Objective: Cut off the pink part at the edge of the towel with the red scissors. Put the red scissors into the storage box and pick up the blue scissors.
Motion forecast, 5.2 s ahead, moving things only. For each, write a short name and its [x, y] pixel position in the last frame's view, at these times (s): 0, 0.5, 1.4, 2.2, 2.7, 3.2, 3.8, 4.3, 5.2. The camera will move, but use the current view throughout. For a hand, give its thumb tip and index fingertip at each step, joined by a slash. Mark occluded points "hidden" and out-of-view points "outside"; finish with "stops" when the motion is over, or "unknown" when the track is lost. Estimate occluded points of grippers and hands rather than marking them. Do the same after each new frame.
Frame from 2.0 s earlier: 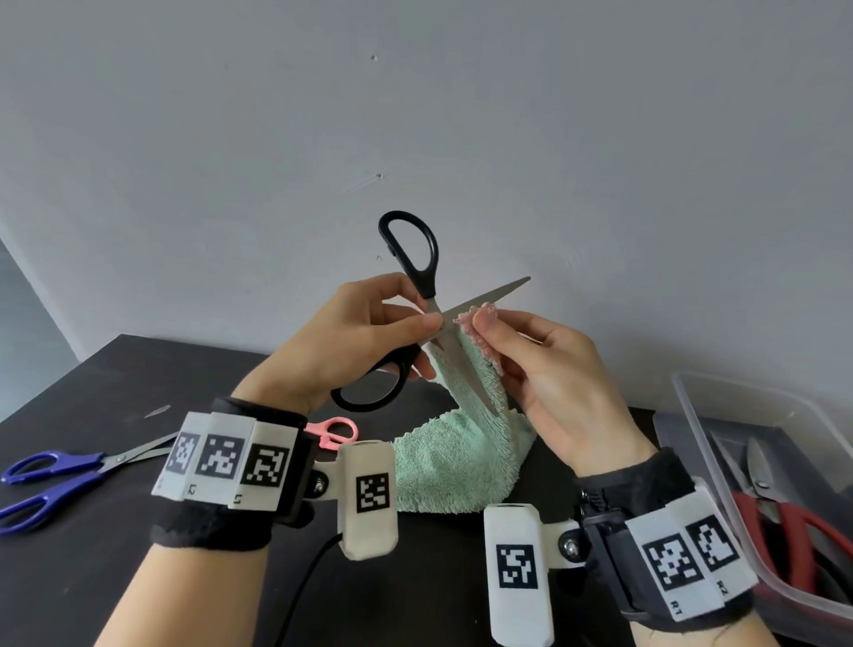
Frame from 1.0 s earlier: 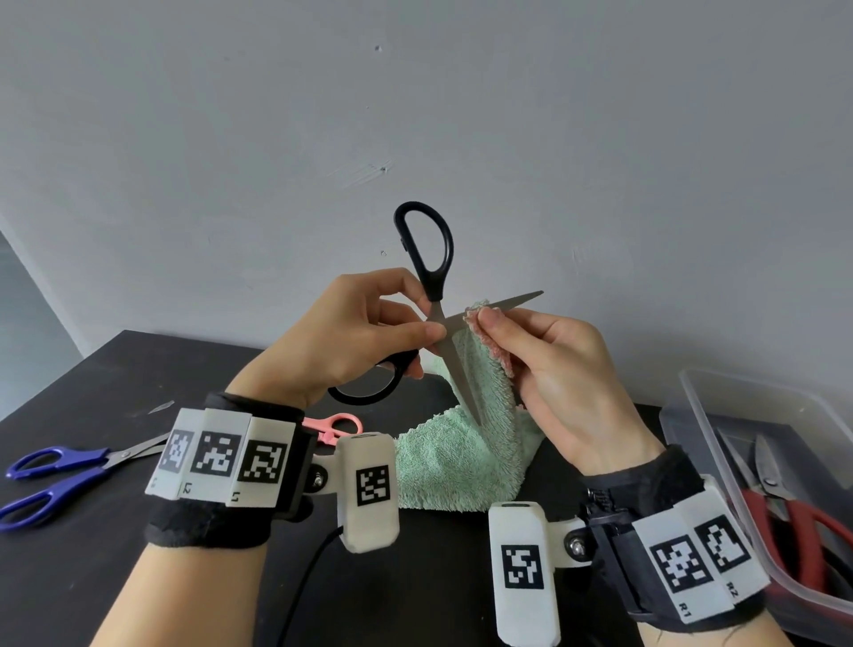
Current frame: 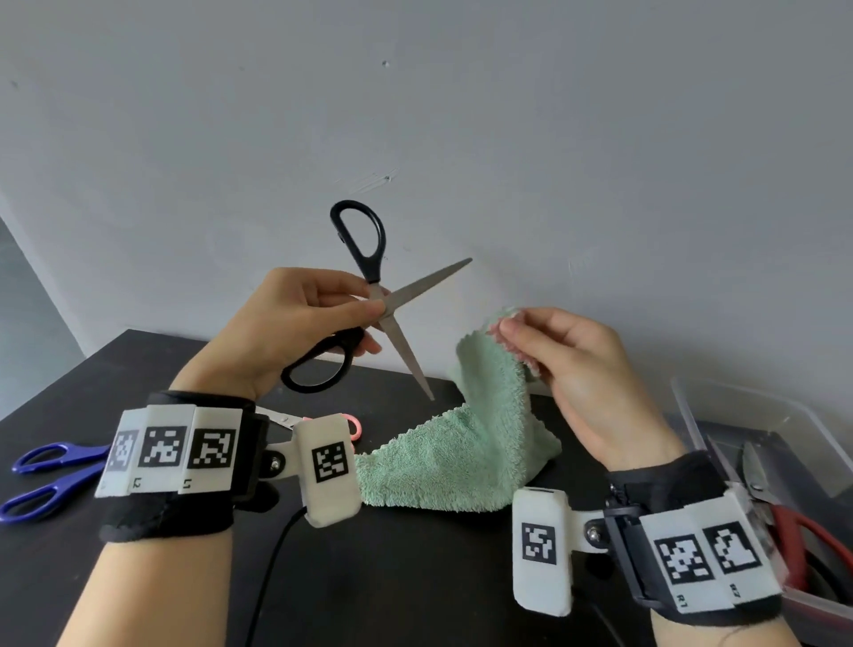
black-handled scissors: [380, 302] [374, 297] [366, 387] [405, 415] [713, 452] outside outside hidden hidden
green and pink towel: [473, 438] [446, 467] [447, 538] stops
left hand: [383, 306]/[385, 305] [384, 294]/[387, 307] [256, 270]/[284, 297] [358, 430]/[345, 420] [597, 410]/[585, 417] [720, 517]/[716, 523] [719, 533]/[701, 498] [572, 501]/[566, 501] outside/[4, 468]
right hand: [503, 331]/[497, 325] [454, 391]/[466, 379] [398, 463]/[391, 454] [440, 416]/[435, 413] [709, 442]/[692, 442] outside outside [693, 496]/[723, 519] [126, 463]/[153, 457]

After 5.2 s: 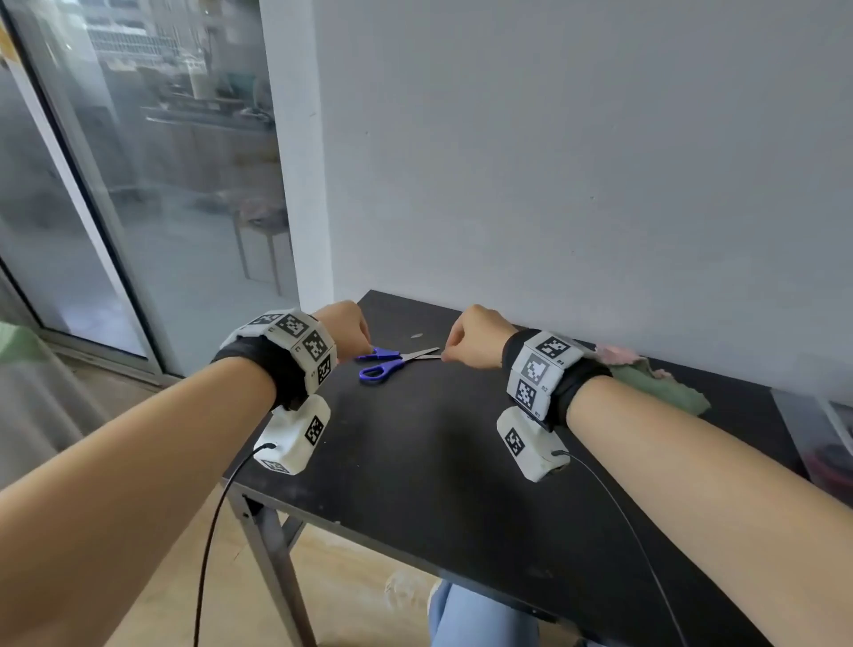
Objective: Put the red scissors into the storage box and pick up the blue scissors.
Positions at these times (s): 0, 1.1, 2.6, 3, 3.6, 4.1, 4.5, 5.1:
green and pink towel: [653, 384] [653, 384] [653, 384] [653, 384] [653, 384] [653, 384] [617, 393] [638, 378]
blue-handled scissors: [396, 360] [384, 371] [649, 334] [668, 318] [643, 328] [604, 318] [576, 332] [611, 309]
left hand: [367, 347]/[368, 351] [373, 367]/[369, 361] [615, 344]/[608, 324] [623, 308]/[627, 307] [643, 317]/[643, 322] [602, 302]/[608, 308] [578, 319]/[580, 324] [623, 315]/[614, 307]
right hand: [442, 355]/[447, 357] [398, 373]/[392, 365] [642, 367]/[643, 351] [667, 360]/[661, 346] [662, 369]/[641, 354] [677, 363]/[669, 363] [614, 364]/[607, 358] [655, 316]/[651, 319]

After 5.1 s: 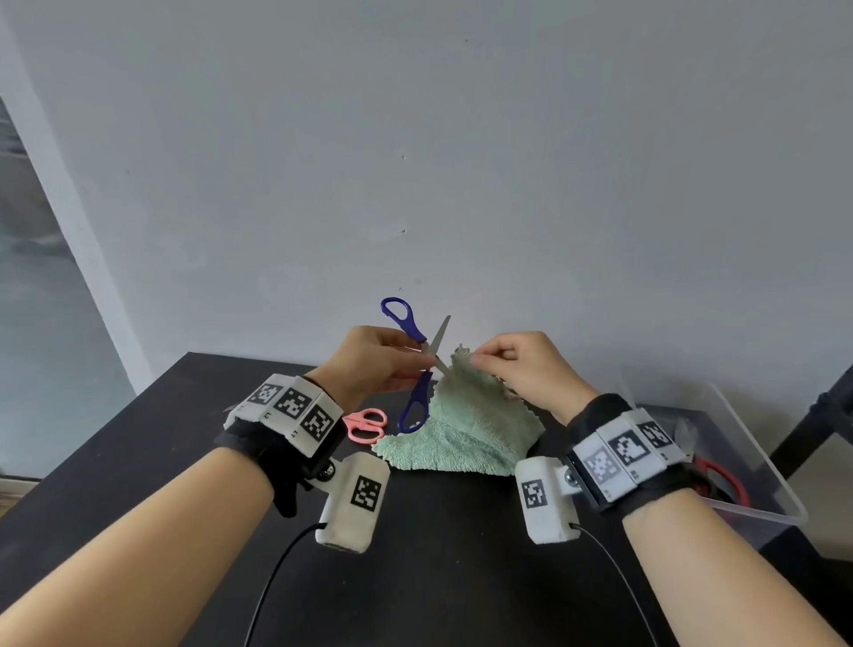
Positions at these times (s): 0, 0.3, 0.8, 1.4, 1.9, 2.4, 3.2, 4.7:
green and pink towel: [464, 427] [472, 414] [482, 408] [483, 408] [489, 411] [481, 408] [484, 413] [488, 399]
blue-handled scissors: [426, 355] [453, 340] [471, 326] [467, 323] [432, 296] [462, 334] [452, 324] [450, 324]
left hand: [433, 363]/[428, 353] [459, 345]/[451, 337] [471, 331]/[471, 318] [469, 323]/[470, 315] [434, 301]/[431, 291] [465, 339]/[459, 333] [453, 323]/[452, 316] [451, 323]/[454, 320]
right hand: [472, 357]/[470, 359] [485, 342]/[483, 345] [475, 335]/[480, 334] [473, 335]/[470, 341] [491, 340]/[488, 342] [483, 329]/[473, 330] [474, 349]/[473, 350] [513, 315]/[511, 313]

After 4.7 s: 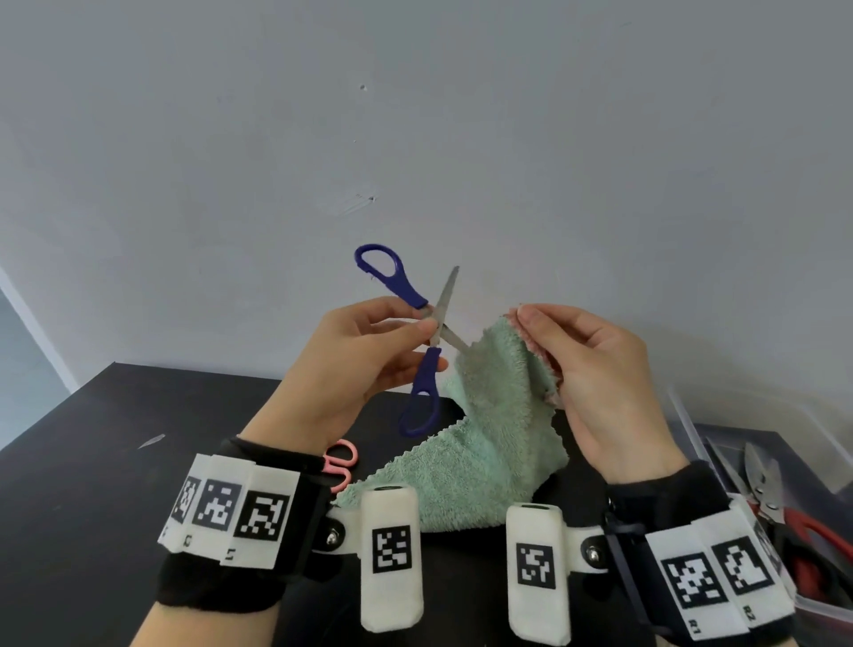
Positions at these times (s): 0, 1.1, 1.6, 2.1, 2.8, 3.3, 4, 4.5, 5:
green and pink towel: [486, 440] [478, 448] [470, 460] [469, 463] [471, 451] [473, 452] [470, 449] [468, 457] [466, 459]
blue-handled scissors: [432, 327] [450, 316] [467, 320] [458, 322] [450, 304] [460, 307] [438, 310] [436, 308] [432, 316]
left hand: [432, 325]/[436, 321] [455, 318]/[457, 312] [466, 328]/[470, 322] [455, 330]/[458, 326] [445, 313]/[449, 306] [456, 315]/[460, 307] [432, 316]/[435, 311] [431, 315]/[433, 309] [436, 314]/[441, 317]
right hand: [523, 313]/[519, 310] [514, 311]/[510, 308] [484, 321]/[484, 317] [474, 319]/[457, 333] [492, 319]/[471, 321] [498, 311]/[475, 318] [507, 309]/[484, 319] [478, 332]/[477, 322] [487, 327]/[481, 330]

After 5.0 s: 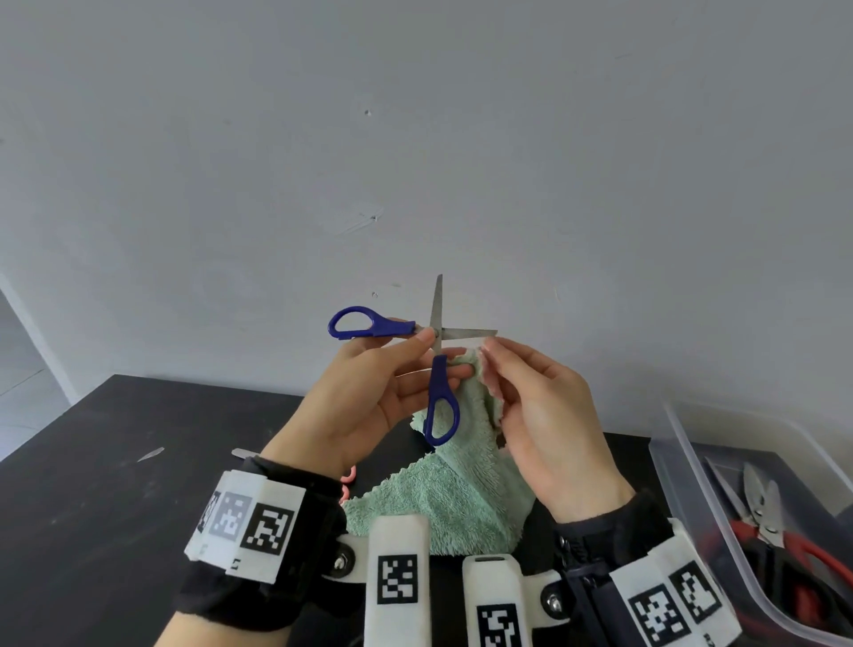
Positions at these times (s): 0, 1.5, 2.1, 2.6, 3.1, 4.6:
green and pink towel: [464, 478] [454, 483] [482, 457] [461, 467] [460, 475] [463, 495]
blue-handled scissors: [432, 335] [452, 342] [411, 336] [439, 347] [446, 354] [437, 403]
left hand: [435, 332]/[440, 336] [451, 348]/[457, 351] [413, 333]/[409, 339] [440, 348]/[440, 353] [450, 363]/[447, 364] [440, 409]/[436, 405]
right hand: [485, 345]/[480, 349] [468, 343]/[451, 347] [545, 333]/[525, 328] [482, 354]/[465, 347] [464, 361]/[454, 350] [439, 414]/[435, 400]

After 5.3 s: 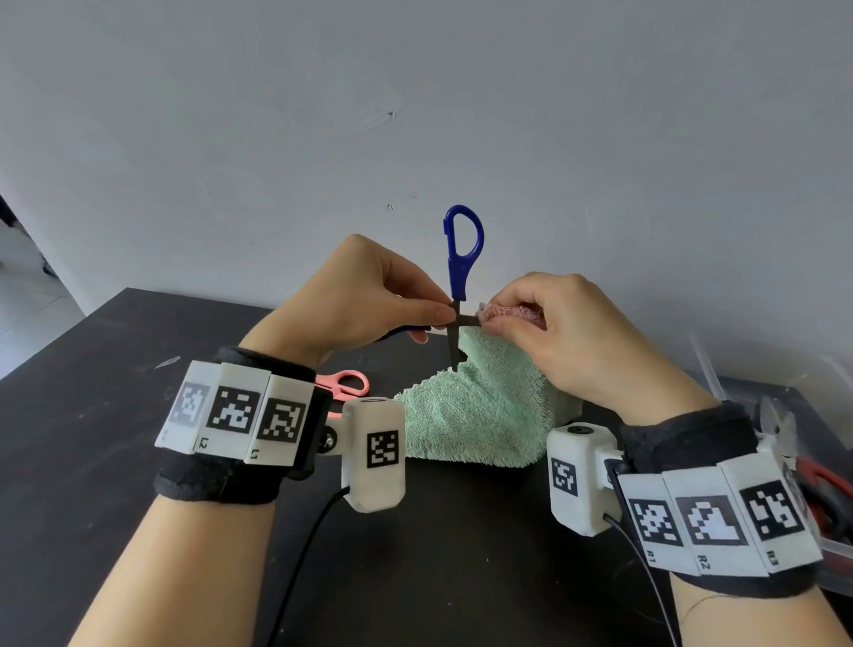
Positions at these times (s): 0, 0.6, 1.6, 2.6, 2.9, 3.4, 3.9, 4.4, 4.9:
green and pink towel: [486, 403] [499, 391] [504, 388] [504, 377] [489, 387] [478, 393] [485, 393] [500, 385] [482, 406]
blue-handled scissors: [454, 316] [431, 295] [452, 323] [484, 257] [459, 268] [462, 268] [437, 255] [424, 297] [449, 322]
left hand: [450, 310]/[452, 312] [434, 290]/[433, 294] [446, 336]/[451, 311] [460, 283]/[458, 278] [449, 280]/[455, 282] [463, 275]/[459, 279] [436, 257]/[439, 263] [422, 302]/[423, 300] [444, 330]/[443, 331]
right hand: [480, 316]/[476, 314] [518, 283]/[515, 282] [528, 262]/[525, 268] [514, 256]/[512, 245] [487, 265]/[484, 260] [473, 282]/[465, 288] [471, 296]/[468, 309] [532, 272]/[526, 269] [464, 321]/[453, 323]

